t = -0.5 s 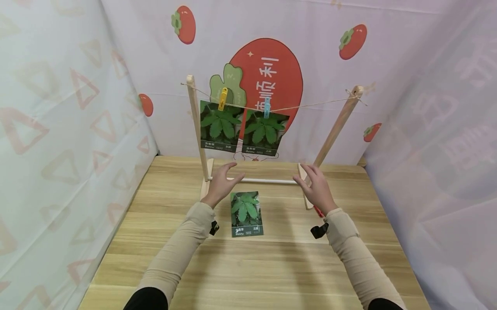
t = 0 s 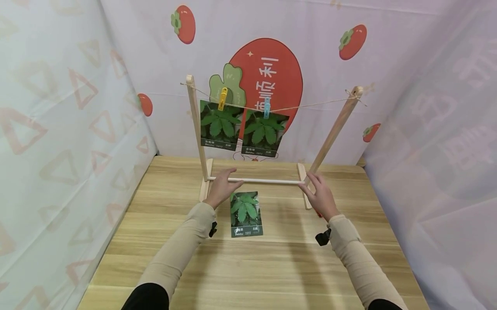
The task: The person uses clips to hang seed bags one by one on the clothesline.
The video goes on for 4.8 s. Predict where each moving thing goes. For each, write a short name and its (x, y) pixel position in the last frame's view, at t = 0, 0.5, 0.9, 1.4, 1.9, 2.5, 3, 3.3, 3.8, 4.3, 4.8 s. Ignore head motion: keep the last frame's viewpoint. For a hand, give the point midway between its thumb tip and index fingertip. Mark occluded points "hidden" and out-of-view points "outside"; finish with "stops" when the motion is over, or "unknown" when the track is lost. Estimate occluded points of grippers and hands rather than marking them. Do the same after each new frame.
green seed bag: (246, 214) (246, 214) (246, 214) (246, 214) (246, 213) (244, 218) (244, 220) (244, 219) (242, 216) (239, 213) (238, 207)
red clip: (319, 210) (319, 210) (319, 210) (319, 210) (318, 208) (319, 208) (320, 207) (320, 207) (323, 208) (327, 205) (324, 199)
left hand: (240, 175) (241, 183) (241, 191) (239, 196) (238, 201) (235, 206) (232, 204) (231, 205) (229, 200) (227, 195) (225, 189)
right hand: (304, 179) (311, 187) (317, 194) (319, 203) (318, 210) (318, 211) (320, 209) (318, 209) (322, 209) (324, 204) (322, 194)

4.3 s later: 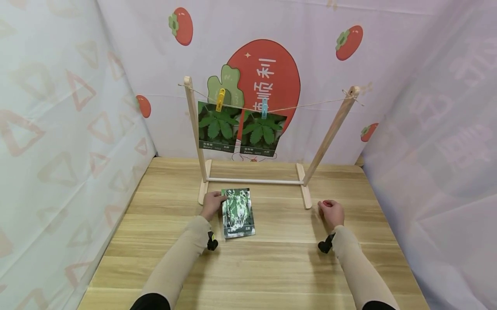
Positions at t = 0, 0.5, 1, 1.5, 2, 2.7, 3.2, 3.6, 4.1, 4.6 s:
green seed bag: (238, 213) (237, 207) (238, 199) (240, 194) (239, 192) (239, 184) (241, 178) (244, 173) (252, 166) (259, 162)
red clip: (325, 204) (322, 198) (325, 184) (323, 177) (323, 173) (325, 159) (325, 149) (325, 143) (323, 131) (325, 120)
left hand: (226, 196) (224, 189) (224, 182) (225, 177) (224, 174) (224, 166) (225, 160) (228, 155) (235, 147) (243, 144)
right hand: (322, 204) (321, 194) (325, 180) (323, 174) (321, 170) (324, 157) (324, 147) (325, 139) (325, 128) (328, 116)

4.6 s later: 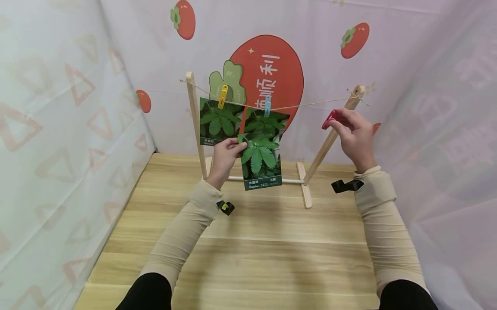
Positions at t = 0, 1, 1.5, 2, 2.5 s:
green seed bag: (261, 161) (288, 157) (305, 152) (313, 144) (315, 140)
red clip: (329, 120) (327, 99) (320, 99) (320, 105) (317, 106)
left hand: (245, 142) (273, 140) (290, 136) (297, 128) (299, 122)
right hand: (332, 116) (330, 92) (322, 92) (321, 99) (319, 99)

